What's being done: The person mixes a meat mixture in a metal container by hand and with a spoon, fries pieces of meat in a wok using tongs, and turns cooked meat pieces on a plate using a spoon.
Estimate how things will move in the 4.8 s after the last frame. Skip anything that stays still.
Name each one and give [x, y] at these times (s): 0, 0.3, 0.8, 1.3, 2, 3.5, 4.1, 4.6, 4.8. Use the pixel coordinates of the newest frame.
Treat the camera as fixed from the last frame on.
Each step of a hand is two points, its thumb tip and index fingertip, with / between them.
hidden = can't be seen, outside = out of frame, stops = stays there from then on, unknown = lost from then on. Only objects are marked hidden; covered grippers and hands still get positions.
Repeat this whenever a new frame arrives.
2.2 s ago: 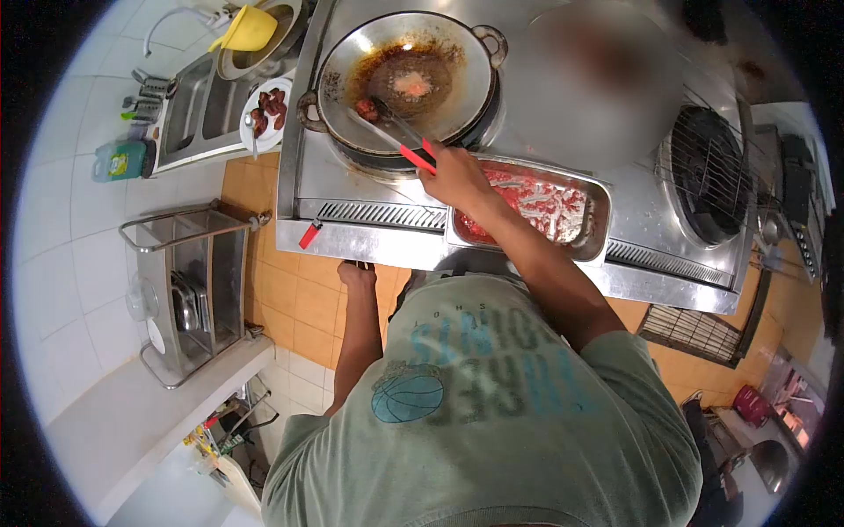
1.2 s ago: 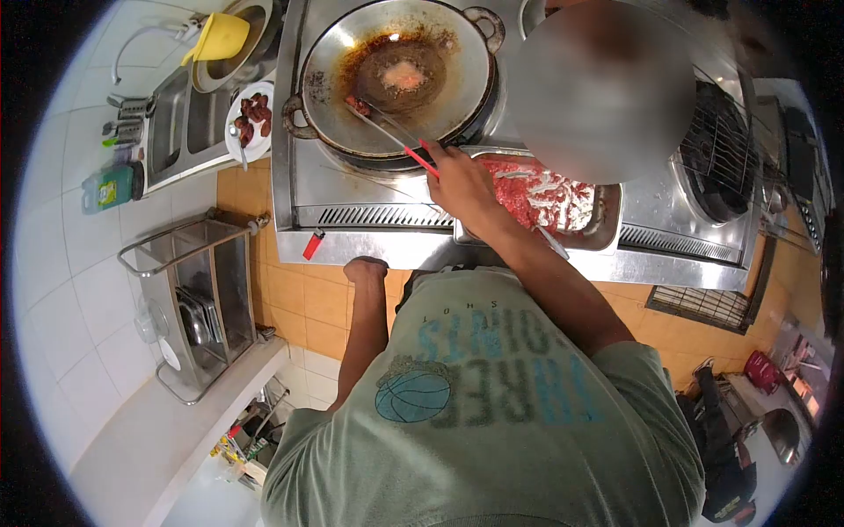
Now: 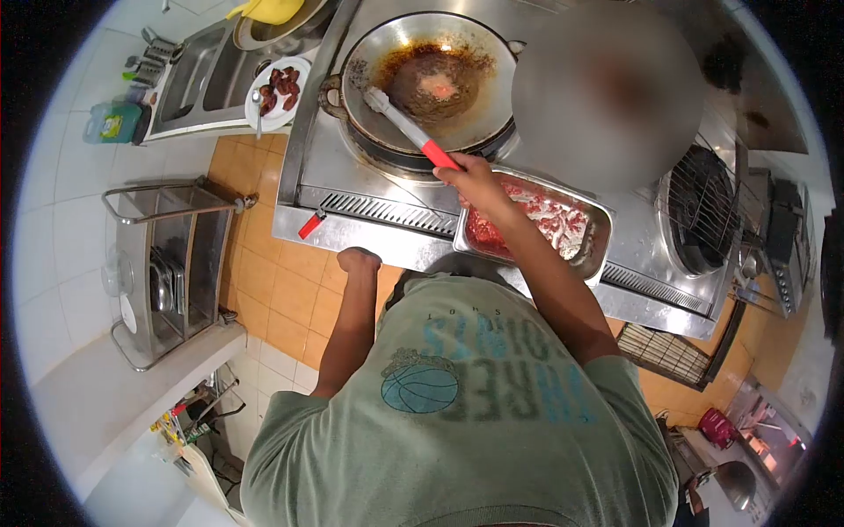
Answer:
red-handled metal tongs: [415, 134] [417, 134] [414, 145] [436, 158] [443, 161] [458, 153] [465, 160] [460, 158] [458, 157]
dark browned meat piece: hidden hidden hidden [414, 106] [431, 105] [443, 105] [448, 111] [443, 109] [441, 108]
left hand: [350, 241]/[359, 230] [349, 240]/[358, 227] [410, 167]/[425, 176] [434, 165]/[450, 169] [437, 164]/[444, 176] [458, 151]/[466, 168] [468, 160]/[467, 177] [460, 158]/[462, 173] [459, 154]/[461, 171]
right hand: [436, 171]/[437, 164] [434, 169]/[434, 164] [440, 196]/[435, 183] [455, 197]/[453, 190] [468, 184]/[449, 188] [488, 175]/[472, 180] [498, 182]/[484, 186] [491, 181]/[473, 184] [486, 181]/[471, 185]

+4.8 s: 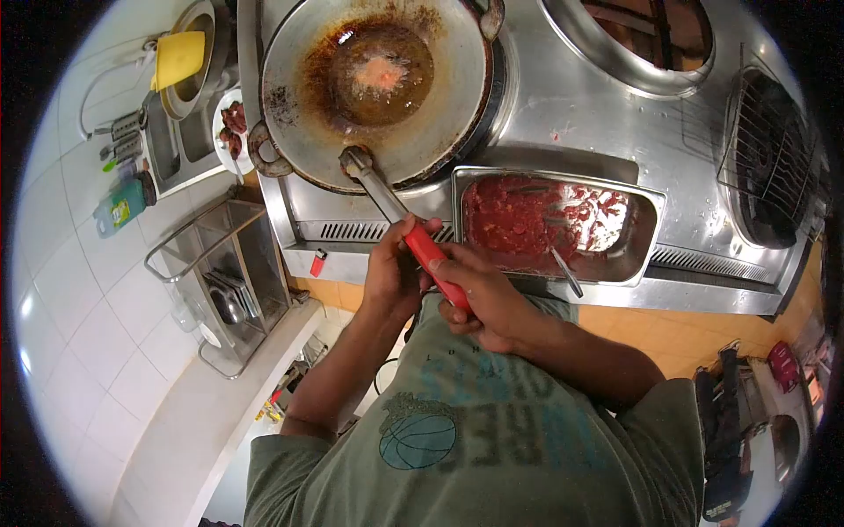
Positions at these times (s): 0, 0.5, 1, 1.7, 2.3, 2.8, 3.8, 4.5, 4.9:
red-handled metal tongs: [401, 220] [394, 224] [402, 231] [415, 235] [420, 242] [450, 237] [415, 227] [419, 220] [420, 218]
dark browned meat piece: [357, 157] [351, 156] [360, 159] [383, 158] [386, 163] [420, 149] [352, 155] [361, 165] [362, 163]
left hand: [403, 212]/[420, 222] [395, 217]/[411, 222] [402, 222]/[421, 226] [417, 229]/[453, 235] [421, 230]/[450, 234] [453, 229]/[492, 238] [414, 225]/[458, 214] [436, 214]/[466, 215] [431, 211]/[473, 210]
right hand: [437, 261]/[425, 256] [425, 263]/[417, 260] [431, 272]/[422, 267] [439, 285]/[431, 273] [453, 291]/[443, 282] [480, 296]/[468, 289] [468, 282]/[465, 245] [474, 271]/[449, 238] [474, 273]/[454, 237]

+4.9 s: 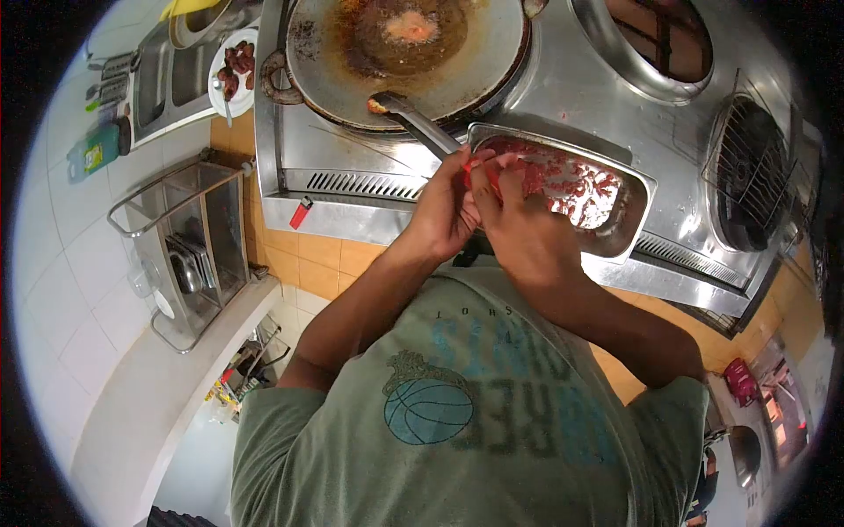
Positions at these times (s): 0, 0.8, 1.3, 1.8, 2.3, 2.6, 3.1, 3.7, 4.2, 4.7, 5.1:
red-handled metal tongs: [448, 150] [492, 114] [452, 114] [462, 116] [436, 114] [428, 128] [457, 123] [523, 90] [513, 75] [442, 67] [505, 62]
dark browned meat piece: [381, 103] [400, 67] [400, 67] [403, 62] [407, 53] [416, 52] [425, 49] [421, 50] [431, 42] [413, 51] [404, 49]
pink meat piece: [411, 26] [411, 26] [411, 26] [411, 26] [411, 26] [411, 26] [411, 26] [411, 26] [411, 26] [380, 38] [369, 47]
left hand: [458, 148]/[497, 154] [402, 174]/[426, 190] [361, 202]/[364, 211] [366, 204]/[369, 212] stops
right hand: [500, 208]/[487, 167] [538, 192]/[554, 119] [482, 179]/[497, 105] [498, 183]/[518, 117] [462, 163]/[478, 103] [457, 181]/[469, 120] [476, 188]/[506, 128] [583, 163]/[568, 92] [586, 133]/[544, 67] [558, 105]/[485, 69] [587, 120]/[555, 67]

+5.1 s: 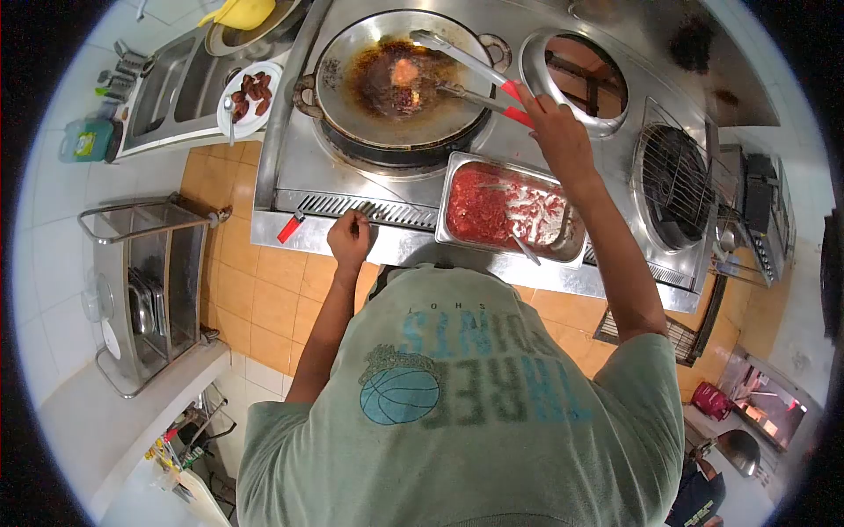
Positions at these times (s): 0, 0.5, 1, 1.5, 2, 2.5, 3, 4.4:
red-handled metal tongs: [491, 90] [462, 115] [456, 126] [469, 118] [451, 123] [454, 124] [455, 123] [454, 107]
dark browned meat piece: [407, 99] [407, 99] [407, 99] [407, 99] [409, 95] [406, 97] [403, 94] [384, 85]
pink meat piece: [404, 71] [404, 71] [411, 73] [426, 60] [424, 54] [422, 63] [422, 63] [413, 66]
right hand: [540, 126]/[522, 89] [509, 164]/[515, 143] [468, 158]/[488, 135] [476, 156]/[503, 131] [464, 158]/[492, 129] [462, 154]/[488, 129] [465, 156]/[491, 128] [476, 122]/[479, 146]

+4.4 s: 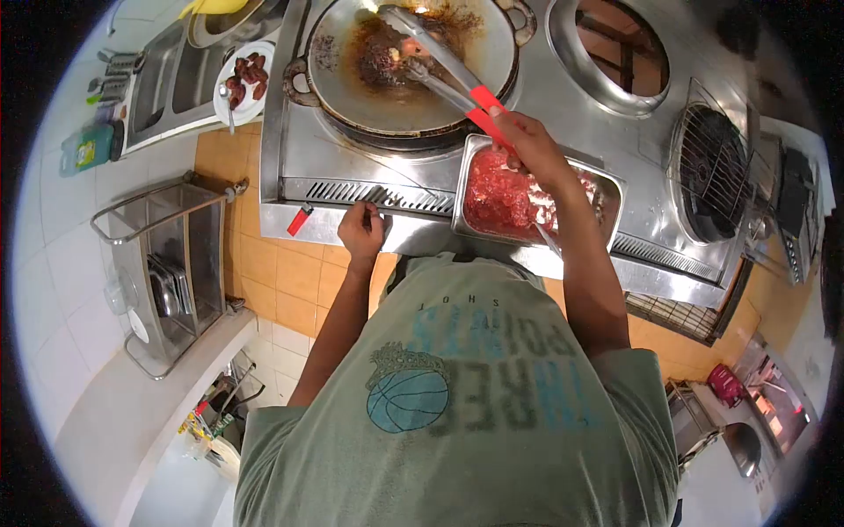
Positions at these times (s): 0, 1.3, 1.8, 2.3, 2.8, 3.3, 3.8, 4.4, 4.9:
red-handled metal tongs: [466, 92] [414, 46] [414, 43] [408, 55] [401, 67] [398, 69] [392, 78] [401, 92] [361, 96]
dark browned meat piece: [388, 58] [357, 19] [362, 8] [349, 22] [346, 30] [346, 32] [337, 41] [338, 61] [290, 66]
left hand: [373, 211]/[373, 211] [372, 210]/[371, 211] [373, 212]/[373, 213] [373, 212]/[373, 212] [373, 211]/[374, 212] [372, 211]/[374, 212] [373, 210]/[373, 212] [371, 210]/[371, 210] [362, 224]/[369, 221]
right hand: [492, 113]/[497, 137] [439, 71]/[454, 81] [437, 77]/[455, 65] [438, 92]/[453, 73] [429, 100]/[443, 77] [428, 108]/[439, 83] [424, 116]/[433, 91] [438, 125]/[446, 105] [402, 139]/[418, 119]

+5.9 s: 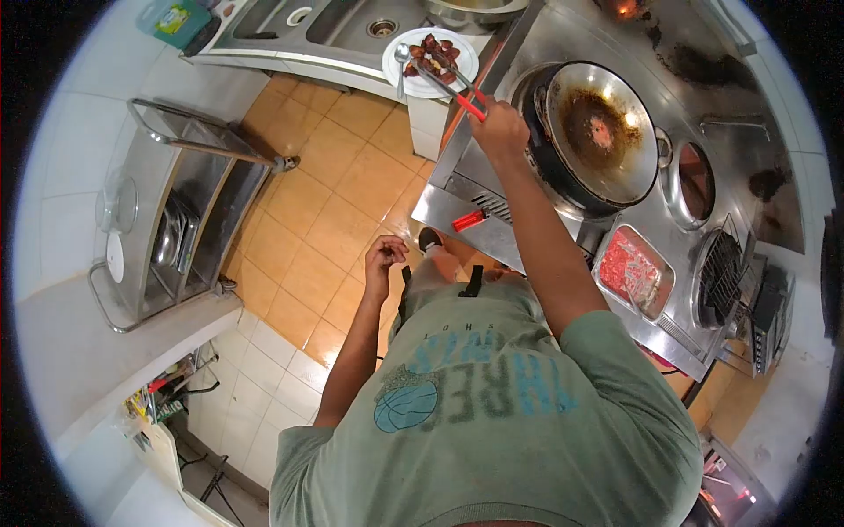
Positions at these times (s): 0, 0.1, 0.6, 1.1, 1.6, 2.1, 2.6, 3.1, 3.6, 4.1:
red-handled metal tongs: [456, 90] [456, 89] [453, 94] [594, 190] [697, 281] [670, 346] [668, 340] [676, 338] stops
metal mixing spoon: hidden hidden hidden [631, 300] [631, 300] [631, 300] [631, 300] [631, 300] [632, 286] [639, 282]
left hand: [389, 257]/[399, 242] [389, 252]/[399, 237] [392, 253]/[403, 239] [470, 229]/[474, 230] [568, 271]/[568, 276] [567, 261]/[565, 272] [583, 268]/[575, 272] [573, 263]/[565, 269] stops
right hand: [472, 115]/[485, 100] [472, 116]/[486, 100] [469, 125]/[484, 107] [603, 240]/[626, 217] [695, 314]/[702, 305] [657, 366]/[672, 365] [653, 361]/[670, 363] [651, 317]/[653, 311] [636, 295]/[634, 292] [648, 289]/[643, 287]

